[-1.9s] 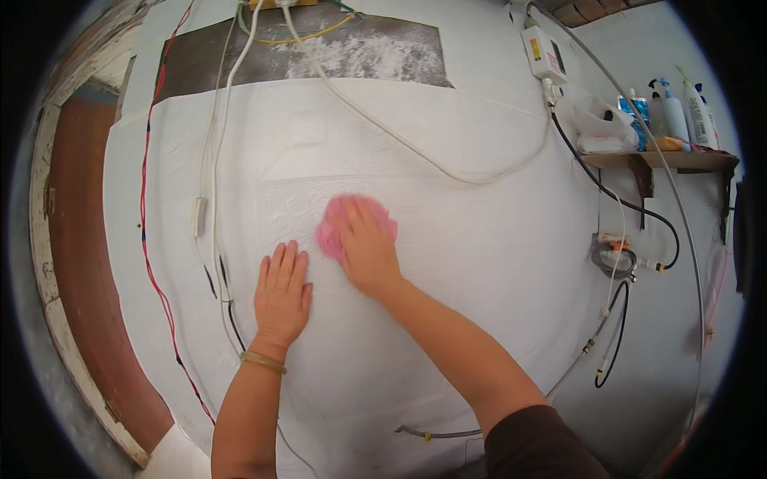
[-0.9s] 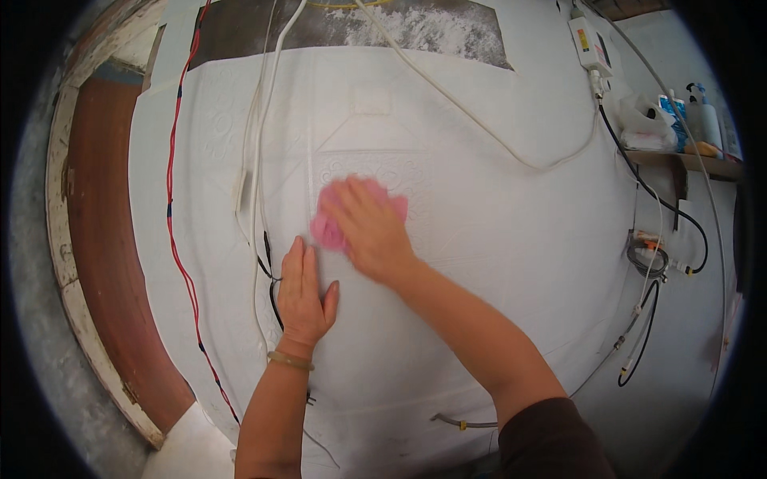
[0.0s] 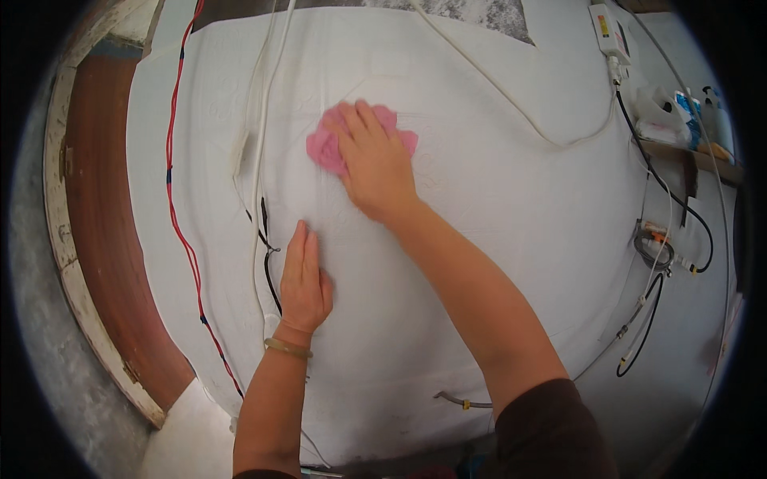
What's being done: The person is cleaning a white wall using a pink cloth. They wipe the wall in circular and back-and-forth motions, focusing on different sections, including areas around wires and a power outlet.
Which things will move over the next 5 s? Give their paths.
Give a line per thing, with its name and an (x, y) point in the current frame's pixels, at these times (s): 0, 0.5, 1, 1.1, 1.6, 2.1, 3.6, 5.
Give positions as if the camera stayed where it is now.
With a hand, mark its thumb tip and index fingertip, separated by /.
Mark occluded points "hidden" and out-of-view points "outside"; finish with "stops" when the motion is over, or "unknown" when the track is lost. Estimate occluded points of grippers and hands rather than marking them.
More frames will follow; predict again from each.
pink cloth: (355, 138) (361, 308) (342, 311) (321, 324) (259, 315) (263, 318) (197, 291) (261, 375)
thick white power cable: (258, 180) (258, 180) (258, 180) (258, 180) (239, 257) (272, 249) (223, 248) (314, 285)
left hand: (315, 270)/(312, 232) (324, 332)/(335, 305) (294, 349)/(279, 325) (299, 347)/(279, 315) (261, 329)/(243, 301) (288, 328)/(263, 300) (220, 297)/(199, 278) (278, 374)/(251, 365)
right hand: (343, 158)/(335, 121) (362, 328)/(338, 310) (347, 329)/(323, 315) (329, 333)/(302, 314) (298, 332)/(273, 304) (355, 274)/(340, 254) (362, 270)/(346, 249) (358, 268)/(342, 249)

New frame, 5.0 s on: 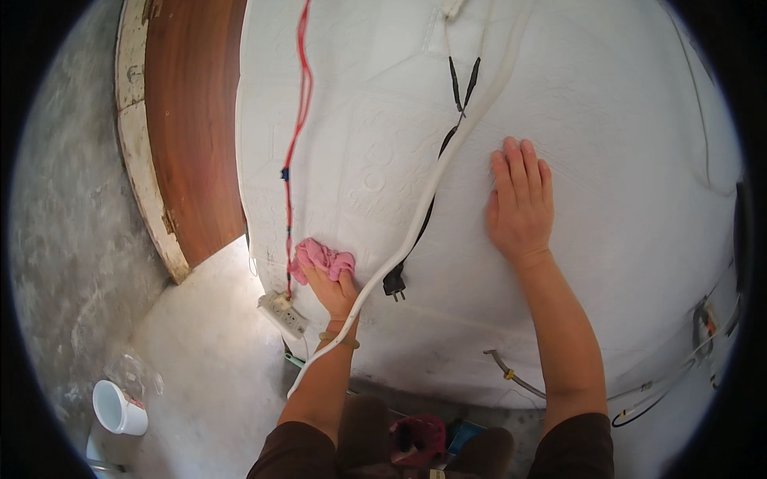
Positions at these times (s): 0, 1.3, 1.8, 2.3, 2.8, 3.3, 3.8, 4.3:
pink cloth: (321, 260) (329, 286) (346, 244) (341, 281) (342, 332) (343, 332) (369, 365) (388, 302)
thick white power cable: (434, 180) (354, 201) (397, 217) (307, 215) (382, 238) (370, 232) (378, 243) (385, 259)
left hand: (341, 265)/(314, 245) (344, 296)/(325, 270) (370, 262)/(348, 231) (358, 295)/(349, 268) (350, 346)/(347, 323) (333, 319)/(339, 307) (354, 363)/(374, 355) (336, 359)/(348, 354)
right hand: (506, 182)/(501, 152) (497, 176)/(489, 146) (503, 181)/(497, 154) (490, 175)/(482, 139) (495, 175)/(490, 148) (440, 306)/(430, 286) (370, 382)/(364, 357) (383, 317)/(371, 298)

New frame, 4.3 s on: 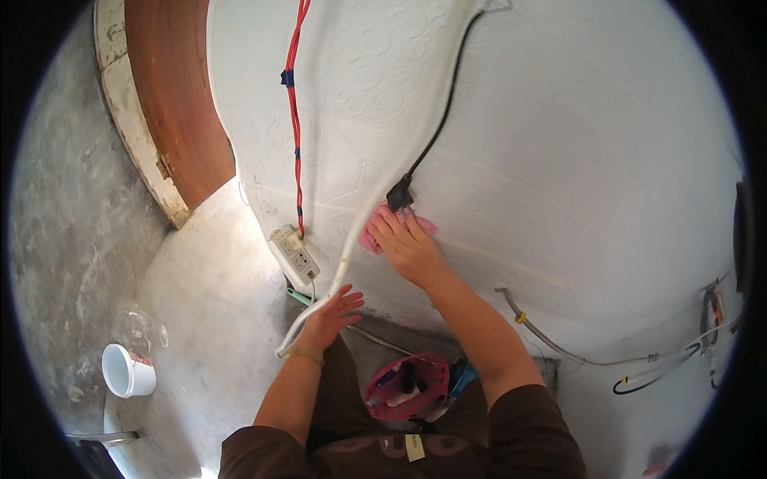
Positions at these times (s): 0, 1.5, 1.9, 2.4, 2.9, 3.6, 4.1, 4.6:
pink cloth: (393, 228) (367, 264) (420, 252) (374, 272) (410, 257) (317, 217) (316, 250) (305, 246)
thick white power cable: (389, 180) (434, 187) (422, 184) (430, 188) (437, 193) (457, 221) (460, 240) (470, 244)
white power strip: (296, 255) (293, 249) (293, 248) (293, 248) (293, 247) (246, 249) (242, 242) (242, 241)
right hand: (386, 245)/(374, 223) (374, 277)/(356, 262) (425, 272)/(408, 250) (380, 285)/(363, 270) (410, 274)/(393, 253) (322, 237)/(302, 210) (323, 261)/(305, 244) (303, 256)/(288, 236)

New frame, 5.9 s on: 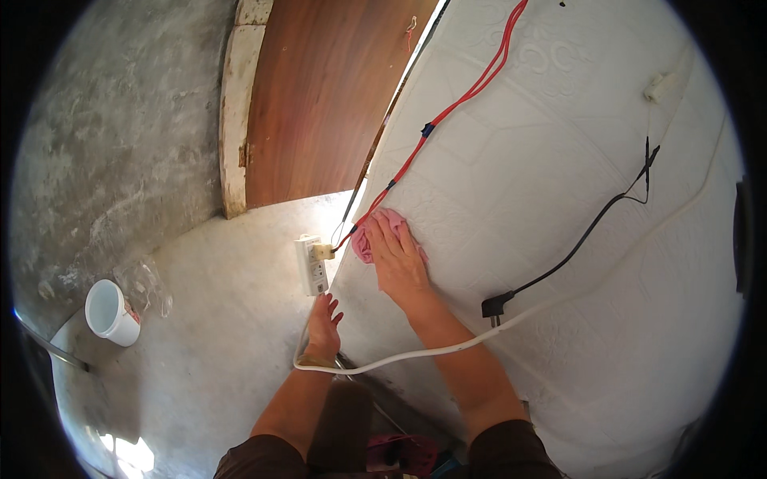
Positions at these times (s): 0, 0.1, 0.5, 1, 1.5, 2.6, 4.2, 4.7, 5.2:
pink cloth: (379, 235) (373, 248) (372, 271) (363, 295) (414, 289) (419, 294) (503, 414) (495, 425) (495, 434)
thick white power cable: (527, 314) (528, 315) (530, 309) (530, 316) (527, 323) (480, 330) (639, 269) stops
white power strip: (313, 265) (315, 266) (311, 264) (318, 268) (328, 275) (335, 279) (392, 323) stops
left hand: (320, 296)/(325, 292) (321, 295)/(327, 292) (319, 293)/(325, 289) (322, 298)/(328, 294) (331, 302)/(337, 299) (339, 304)/(341, 303) (490, 387)/(497, 382) (491, 427)/(497, 403) (495, 427)/(497, 417)
right hand: (379, 255)/(372, 225) (374, 270)/(366, 241) (372, 287)/(362, 261) (365, 307)/(353, 285) (412, 307)/(406, 282) (416, 311)/(413, 286) (529, 406)/(511, 390) (517, 416)/(497, 401) (515, 424)/(506, 412)

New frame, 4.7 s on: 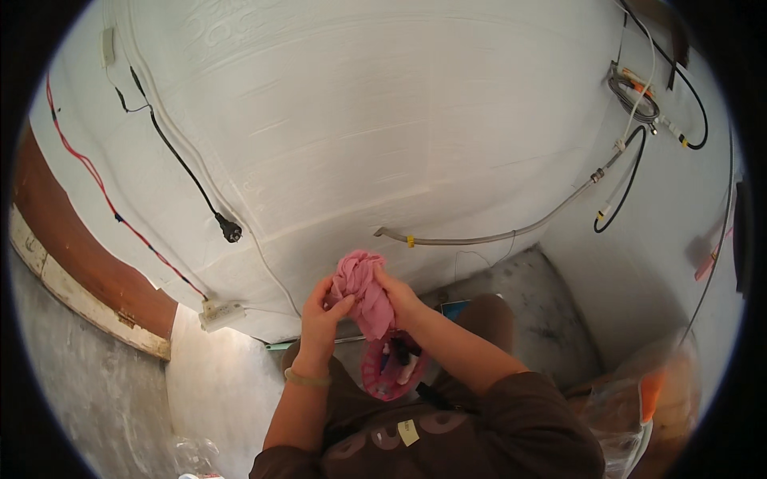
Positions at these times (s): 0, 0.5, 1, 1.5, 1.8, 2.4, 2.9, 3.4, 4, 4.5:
pink cloth: (363, 289) (379, 291) (421, 245) (372, 210) (362, 161) (375, 118) (376, 181) (392, 75) (384, 202) (346, 224)
left hand: (350, 298)/(343, 276) (361, 292)/(361, 281) (366, 277)/(358, 262) (387, 233)/(367, 194) (349, 175)/(356, 142) (391, 145)/(390, 112) (374, 199)/(387, 183) (382, 96)/(406, 70) (385, 216)/(393, 204) (346, 238)/(354, 226)
right hand: (375, 264)/(349, 271) (388, 268)/(373, 267) (441, 228)/(431, 220) (406, 209)/(364, 213) (424, 211)/(379, 213) (432, 215)/(394, 216) (428, 215)/(393, 216) (426, 217)/(393, 218) (436, 216)/(401, 218) (448, 206)/(418, 206)

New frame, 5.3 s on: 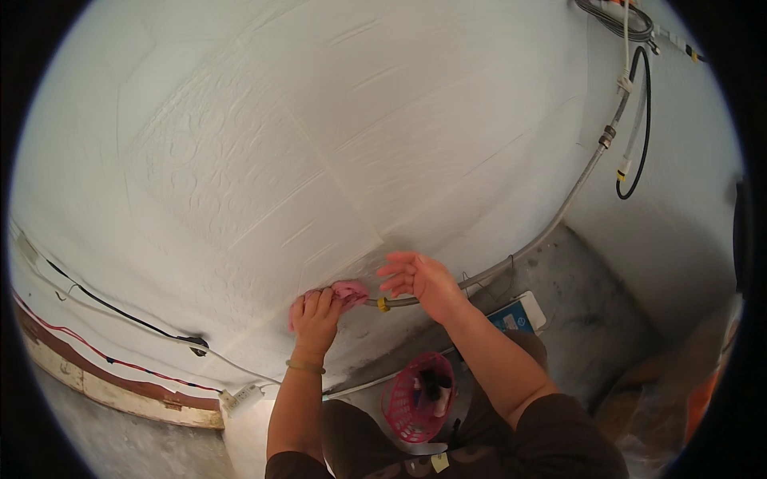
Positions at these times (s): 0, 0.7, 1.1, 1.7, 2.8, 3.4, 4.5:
pink cloth: (333, 299) (357, 284) (349, 281) (318, 287) (305, 212) (321, 227) (328, 188)
left hand: (335, 307)/(337, 298) (370, 294)/(373, 280) (377, 288)/(379, 276) (322, 292)/(325, 283) (310, 226)/(312, 213) (328, 246)/(328, 225) (341, 210)/(337, 186)
right hand: (418, 256)/(388, 257) (422, 246)/(392, 249) (416, 250)/(390, 253) (416, 249)/(392, 248) (368, 261)/(358, 221) (369, 277)/(363, 234) (381, 265)/(372, 225)

